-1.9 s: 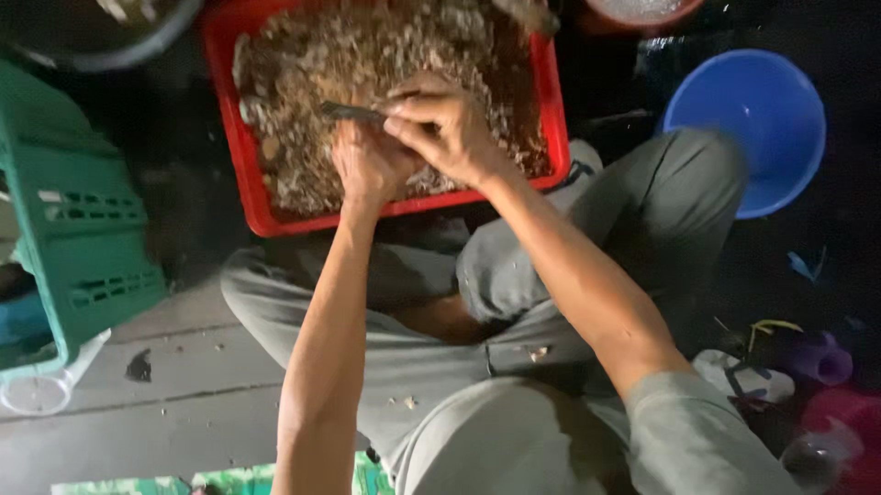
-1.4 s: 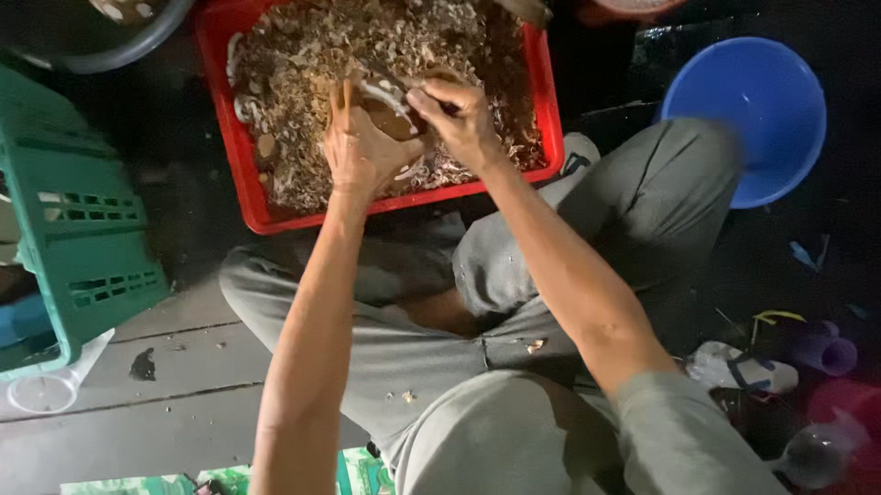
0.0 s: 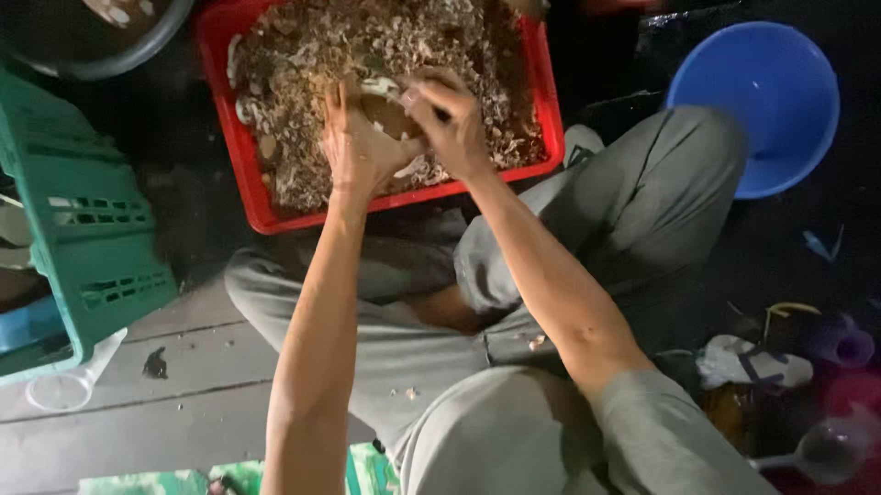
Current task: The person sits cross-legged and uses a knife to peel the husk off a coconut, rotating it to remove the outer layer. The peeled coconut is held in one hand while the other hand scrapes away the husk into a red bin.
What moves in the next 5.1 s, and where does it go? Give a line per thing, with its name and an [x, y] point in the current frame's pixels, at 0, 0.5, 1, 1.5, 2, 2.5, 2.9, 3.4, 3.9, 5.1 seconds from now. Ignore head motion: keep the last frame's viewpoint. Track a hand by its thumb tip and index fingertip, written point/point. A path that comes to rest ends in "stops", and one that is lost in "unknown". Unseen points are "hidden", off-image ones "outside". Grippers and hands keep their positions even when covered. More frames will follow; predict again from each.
partly peeled coconut: [384, 113] [383, 109] [393, 108] [388, 110] [377, 124] [381, 138] [390, 131] [381, 127] [375, 119] [383, 121]
small dark knife: [402, 85] [411, 85] [417, 79] [417, 80] [371, 112] [370, 110] [412, 101] [411, 96] [356, 117] [371, 103]
left hand: [422, 145]/[348, 78] [413, 147]/[384, 105] [427, 143]/[333, 67] [429, 146]/[340, 66] [426, 158]/[387, 103] [418, 159]/[394, 103] [426, 162]/[356, 88] [422, 149]/[352, 74] [419, 151]/[388, 115] [424, 134]/[370, 86]
right hand: [409, 100]/[404, 96] [412, 109]/[411, 89] [422, 95]/[420, 79] [425, 101]/[423, 84] [398, 118]/[397, 112] [395, 113]/[392, 101] [408, 118]/[400, 101] [421, 110]/[417, 96] [387, 129]/[385, 121] [388, 120]/[394, 123]

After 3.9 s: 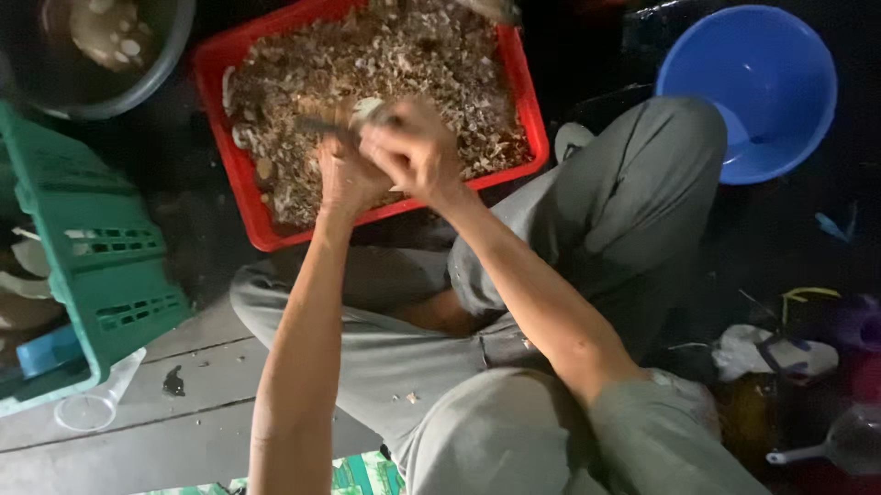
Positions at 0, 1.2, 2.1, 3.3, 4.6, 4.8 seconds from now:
partly peeled coconut: [368, 131] [373, 133] [391, 133] [381, 133] [375, 135] [374, 132]
small dark knife: [347, 132] [358, 117] [397, 93] [382, 106] [365, 114] [388, 107]
left hand: [414, 158]/[381, 125] [415, 142]/[358, 100] [422, 162]/[375, 107] [416, 163]/[378, 129] [398, 132]/[379, 110] [414, 142]/[383, 116]
right hand: [378, 140]/[375, 133] [375, 132]/[383, 134] [399, 104]/[398, 99] [390, 121]/[389, 125] [387, 123]/[385, 116] [403, 121]/[394, 105]

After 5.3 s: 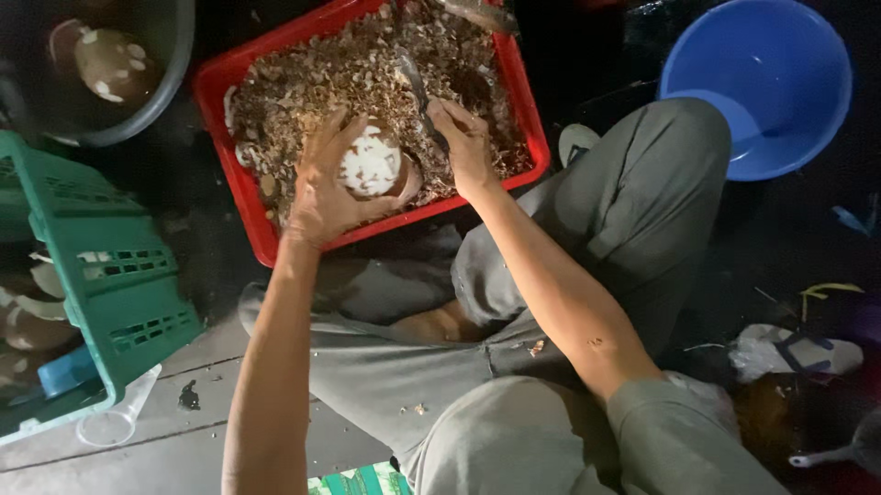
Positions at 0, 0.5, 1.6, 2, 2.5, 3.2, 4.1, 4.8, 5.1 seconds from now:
partly peeled coconut: [369, 164] [381, 162] [378, 154] [378, 154] [375, 150] [385, 149] [379, 151] [372, 150] [377, 144]
small dark knife: [421, 102] [415, 93] [401, 103] [404, 97] [390, 100] [414, 92] [375, 121] [381, 125] [391, 87]
left hand: [400, 201]/[360, 117] [416, 182]/[384, 127] [403, 170]/[346, 114] [401, 166]/[374, 129] [401, 155]/[368, 121] [413, 166]/[371, 112] [415, 159]/[380, 125] [408, 145]/[379, 120] [415, 158]/[375, 113]
right hand: [436, 107]/[428, 96] [431, 111]/[424, 97] [415, 115]/[409, 102] [418, 115]/[410, 107] [394, 115]/[386, 101] [428, 112]/[420, 98] [386, 132]/[387, 129] [392, 140]/[385, 122] [406, 103]/[398, 96]

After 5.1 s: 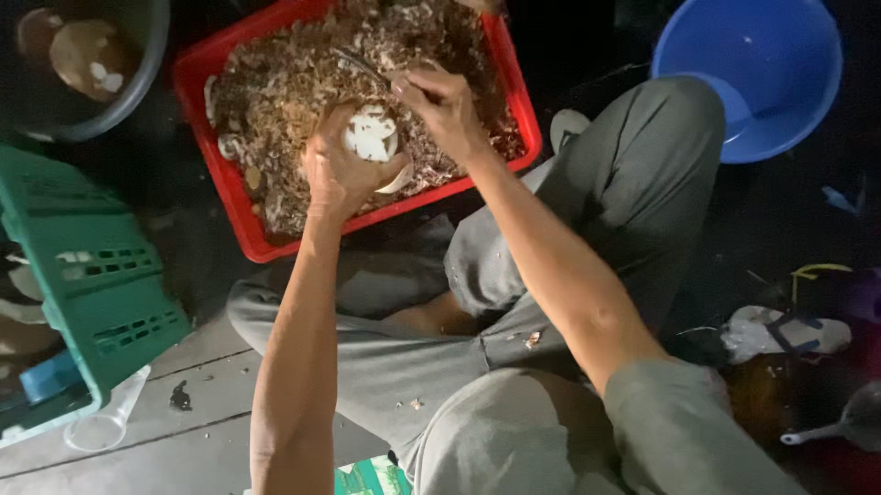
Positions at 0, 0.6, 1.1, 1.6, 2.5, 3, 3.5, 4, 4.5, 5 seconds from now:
partly peeled coconut: [368, 136] [367, 140] [369, 139] [378, 141] [356, 147] [360, 146] [353, 145] [364, 151] [358, 155] [353, 150]
small dark knife: [380, 77] [383, 91] [403, 77] [389, 70] [416, 80] [395, 91] [386, 106] [379, 106] [337, 126] [337, 125]
left hand: [406, 149]/[364, 104] [405, 154]/[361, 106] [406, 165]/[369, 106] [409, 171]/[340, 98] [381, 194]/[319, 91] [384, 192]/[289, 100] [386, 174]/[326, 107] [403, 172]/[337, 113] [394, 166]/[357, 127] [391, 161]/[356, 130]
right hand: [396, 94]/[387, 86] [398, 108]/[389, 95] [418, 91]/[408, 76] [404, 77]/[397, 70] [430, 91]/[422, 84] [415, 102]/[408, 96] [402, 111]/[393, 109] [395, 119]/[385, 116] [357, 133]/[357, 124] [368, 131]/[366, 114]

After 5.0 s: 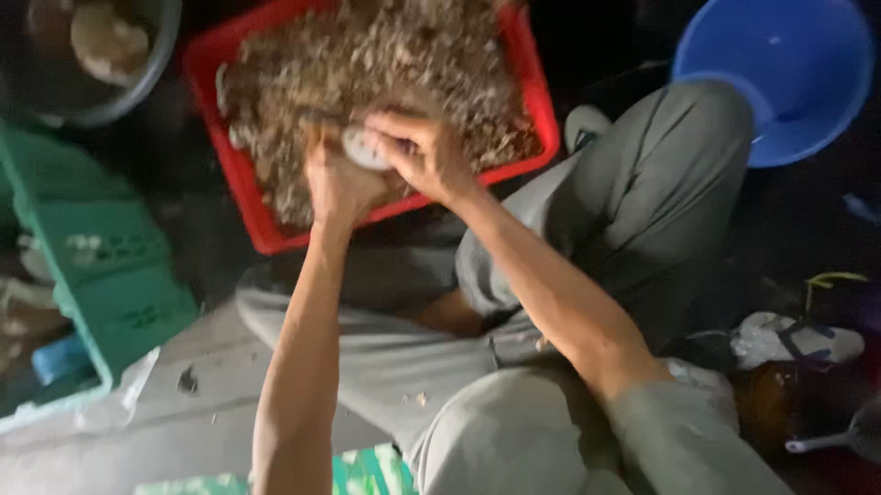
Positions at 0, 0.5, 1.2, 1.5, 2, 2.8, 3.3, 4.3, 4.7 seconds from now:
partly peeled coconut: [365, 148] [363, 151] [370, 147] [377, 148] [377, 158] [373, 139] [368, 155] [376, 143] [385, 137]
small dark knife: [350, 124] [341, 134] [393, 95] [365, 100] [375, 118] [391, 96] [350, 121] [382, 102] [400, 88]
left hand: [402, 161]/[368, 129] [398, 143]/[365, 110] [406, 178]/[328, 98] [401, 173]/[347, 109] [403, 177]/[358, 125] [408, 156]/[338, 94] [411, 167]/[346, 96] [407, 163]/[339, 105] [420, 183]/[335, 88]
right hand: [381, 131]/[379, 113] [371, 142]/[364, 125] [416, 109]/[406, 99] [365, 117]/[362, 110] [382, 134]/[377, 124] [411, 114]/[401, 102] [362, 131]/[360, 130] [381, 112]/[378, 108] [415, 114]/[403, 106]

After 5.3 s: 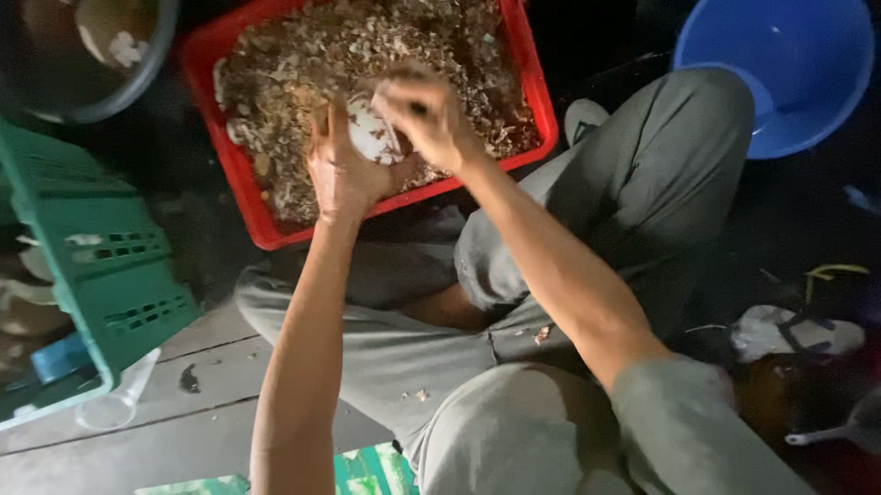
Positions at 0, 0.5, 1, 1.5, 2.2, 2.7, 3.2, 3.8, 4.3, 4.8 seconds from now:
small dark knife: [377, 91] [389, 100] [381, 83] [388, 88] [369, 106] [366, 100] [359, 102] [392, 99] [388, 99] [427, 83]
left hand: [410, 151]/[338, 91] [424, 143]/[339, 85] [421, 159]/[329, 73] [406, 159]/[344, 86] [409, 143]/[354, 95] [408, 138]/[364, 93] [400, 144]/[353, 83] [410, 141]/[345, 75] [404, 136]/[318, 66] [415, 171]/[337, 85]
right hand: [375, 107]/[372, 110] [387, 103]/[381, 105] [397, 98]/[388, 80] [407, 105]/[391, 106] [376, 115]/[376, 113] [392, 113]/[383, 103] [380, 105]/[375, 92] [393, 111]/[384, 94] [404, 113]/[398, 92] [436, 99]/[438, 78]

